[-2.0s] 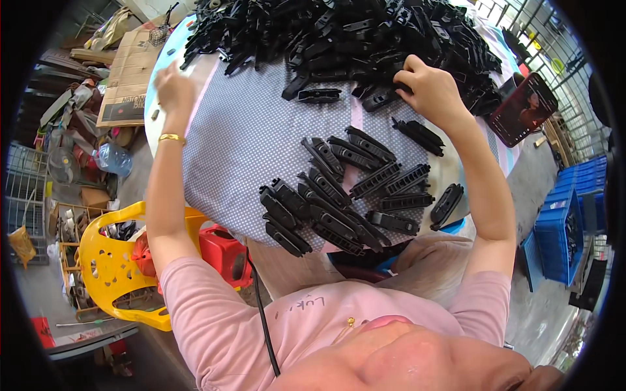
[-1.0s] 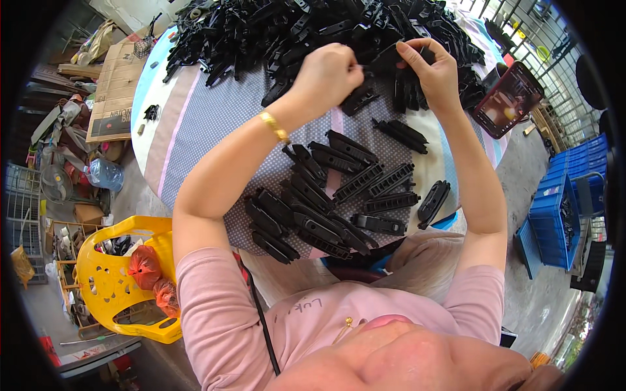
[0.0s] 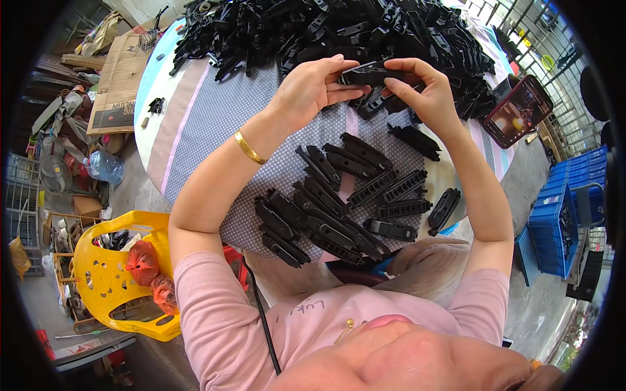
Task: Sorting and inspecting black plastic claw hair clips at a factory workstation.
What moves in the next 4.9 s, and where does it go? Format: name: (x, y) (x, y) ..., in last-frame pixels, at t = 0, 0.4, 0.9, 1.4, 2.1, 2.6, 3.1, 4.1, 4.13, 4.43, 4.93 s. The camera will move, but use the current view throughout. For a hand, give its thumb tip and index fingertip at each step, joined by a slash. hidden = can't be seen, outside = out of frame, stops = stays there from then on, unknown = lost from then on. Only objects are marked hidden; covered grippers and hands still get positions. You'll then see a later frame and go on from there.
black plastic hair clip: (370, 75) (367, 102) (369, 75) (369, 72) (377, 84) (379, 86) (369, 176) stops
black plastic hair clip: hidden hidden hidden hidden hidden hidden (433, 91) (378, 88) (377, 88) (378, 88) (371, 80)
left hand: (341, 59)/(359, 65) (358, 83)/(366, 81) (357, 81)/(361, 61) (365, 80)/(362, 56) (362, 93)/(370, 68) (370, 94)/(370, 73) (334, 99)/(337, 94) (366, 92)/(369, 80) (366, 92)/(369, 80) (362, 91)/(365, 74) (372, 95)/(369, 67)
right hand: (388, 85)/(385, 67) (385, 102)/(376, 85) (387, 82)/(376, 67) (385, 84)/(383, 68) (382, 106)/(385, 72) (387, 104)/(388, 82) (435, 46)/(411, 61) (386, 96)/(382, 74) (387, 95)/(383, 72) (386, 84)/(391, 81) (380, 83)/(388, 85)

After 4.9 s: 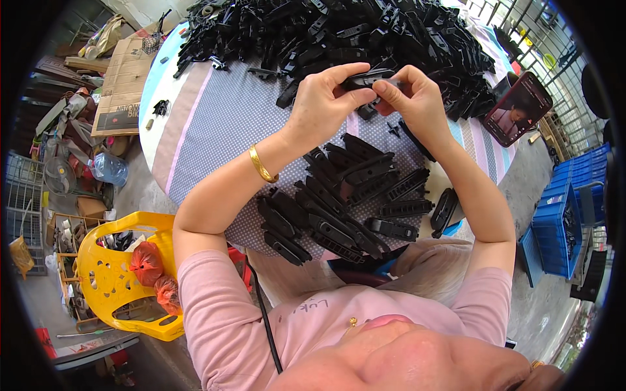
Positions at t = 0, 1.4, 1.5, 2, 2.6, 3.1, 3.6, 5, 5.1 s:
black plastic hair clip: (370, 80) (389, 139) stops
black plastic clip base: hidden (292, 61) (295, 59) (348, 94) (350, 117) stops
black plastic hair clip: hidden (377, 112) (379, 109) (384, 84) (373, 96) (368, 96) (374, 84) (375, 71) (373, 69)
left hand: (370, 95)/(367, 68) (285, 68)/(283, 64) (290, 62)/(292, 55) (350, 104)/(355, 87) (296, 69)/(289, 65) (175, 98)/(172, 100) (356, 63)/(361, 66) (388, 95)/(393, 79) (383, 87)/(386, 69)
right hand: (378, 83)/(386, 85) (387, 115)/(379, 100) (388, 114)/(382, 99) (389, 82)/(388, 68) (382, 105)/(376, 88) (376, 105)/(371, 87) (377, 94)/(378, 76) (419, 62)/(415, 46) (411, 65)/(406, 51)

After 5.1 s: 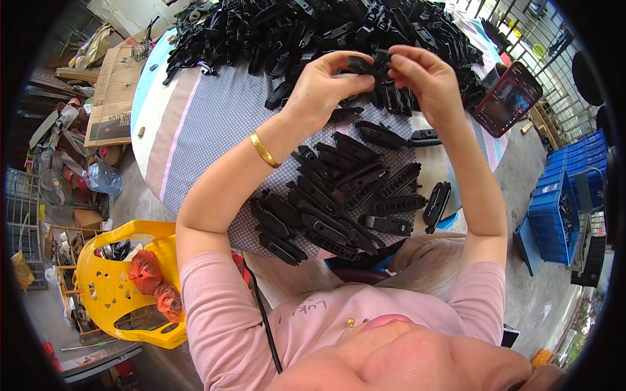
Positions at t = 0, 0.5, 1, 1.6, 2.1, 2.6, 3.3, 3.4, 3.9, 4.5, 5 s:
black plastic hair clip: (361, 66) (367, 66) (358, 54) (360, 63) (378, 74) (375, 87) (401, 122) (410, 126) hidden hidden hidden
black plastic hair clip: hidden hidden hidden hidden hidden (418, 69) (413, 69) (416, 67) (366, 80) (351, 86) (352, 80)
left hand: (371, 84)/(374, 66) (364, 73)/(367, 58) (340, 43)/(351, 45) (335, 49)/(349, 51) (355, 61)/(371, 64) (360, 69)/(374, 75) (406, 126)/(410, 107) (409, 129)/(413, 114) (344, 73)/(349, 72) (353, 91)/(354, 76) (347, 90)/(348, 51)
right hand: (398, 61)/(393, 47) (382, 74)/(379, 62) (389, 63)/(394, 69) (389, 80)/(386, 58) (379, 84)/(381, 59) (391, 64)/(403, 57) (415, 48)/(401, 46) (414, 47)/(403, 42) (376, 88)/(369, 72) (365, 90)/(364, 79) (367, 96)/(358, 78)

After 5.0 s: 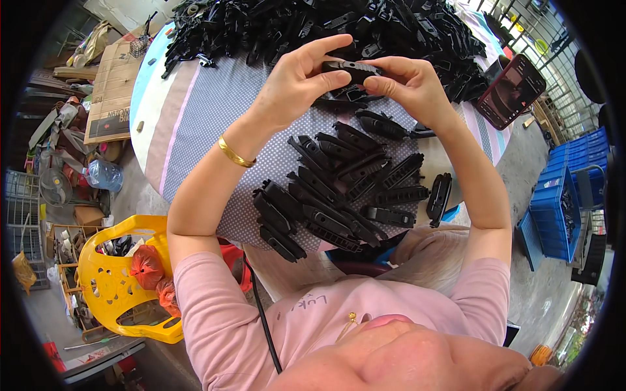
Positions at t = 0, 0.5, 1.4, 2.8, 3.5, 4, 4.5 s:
black plastic clip base: (337, 105) (337, 103) (353, 85) (367, 117) (357, 177) stops
black plastic hair clip: (351, 69) (367, 119) (376, 126) stops
black plastic hair clip: hidden hidden hidden (370, 94) (372, 73) stops
black plastic clip base: hidden hidden hidden hidden hidden (330, 48) (315, 51)
left hand: (346, 79)/(346, 40) (335, 113)/(331, 96) (342, 83)/(348, 82) (356, 112)/(363, 111) (334, 99)/(338, 92) (319, 59)/(314, 36) (299, 51)/(298, 43)
right hand: (366, 86)/(358, 67) (384, 120)/(378, 110) (369, 92)/(360, 76) (379, 101)/(374, 84) (379, 77)/(366, 58) (375, 78)/(365, 67) (380, 76)/(366, 67)

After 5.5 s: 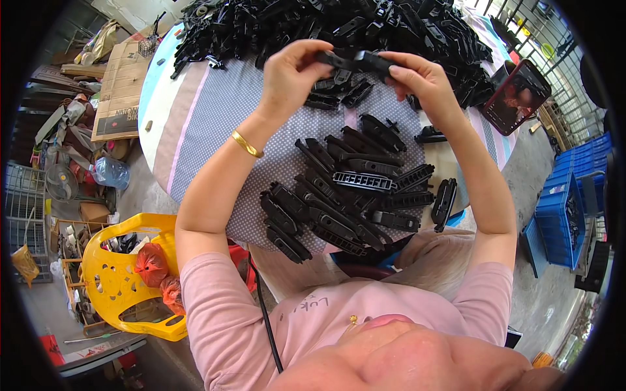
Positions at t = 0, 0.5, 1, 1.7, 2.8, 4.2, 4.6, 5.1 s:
black plastic hair clip: (376, 65) (381, 68) (379, 72) (354, 70) (360, 89) (373, 166) stops
black plastic clip base: (335, 60) (308, 75) (308, 75) hidden hidden hidden hidden hidden
black plastic clip base: hidden hidden hidden hidden hidden (303, 51) (327, 60) (341, 70)
black plastic clip cover: hidden hidden hidden hidden hidden (367, 90) (374, 64) (394, 67)
left hand: (323, 66)/(328, 44) (261, 51)/(258, 48) (289, 59)/(278, 49) (354, 83)/(343, 52) (360, 99)/(358, 82) (284, 58)/(279, 49) (321, 68)/(322, 51) (336, 80)/(338, 63)
right hand: (392, 71)/(378, 58) (397, 71)/(384, 59) (391, 78)/(379, 63) (373, 85)/(363, 62) (373, 109)/(366, 89) (366, 101)/(360, 78) (374, 84)/(373, 56) (394, 68)/(386, 44)

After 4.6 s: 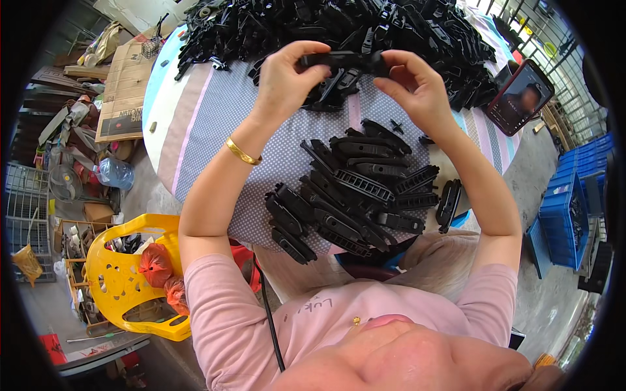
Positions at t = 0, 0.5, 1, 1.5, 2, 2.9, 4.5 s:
black plastic clip base: (333, 61) (347, 71) (350, 88) (360, 94) (371, 87) (423, 218) (423, 218)
black plastic clip cover: (379, 65) (400, 69) (365, 88) (369, 98) (376, 87) (424, 217) (424, 217)
left hand: (327, 69)/(328, 52) (342, 81)/(344, 64) (360, 102)/(364, 91) (360, 94)/(360, 76) (361, 98)/(367, 71) (323, 64)/(322, 56) (359, 88)/(360, 65)
right hand: (380, 85)/(378, 57) (400, 69)/(391, 45) (373, 97)/(365, 70) (366, 110)/(360, 82) (375, 107)/(374, 79) (385, 98)/(383, 82) (373, 96)/(379, 75)

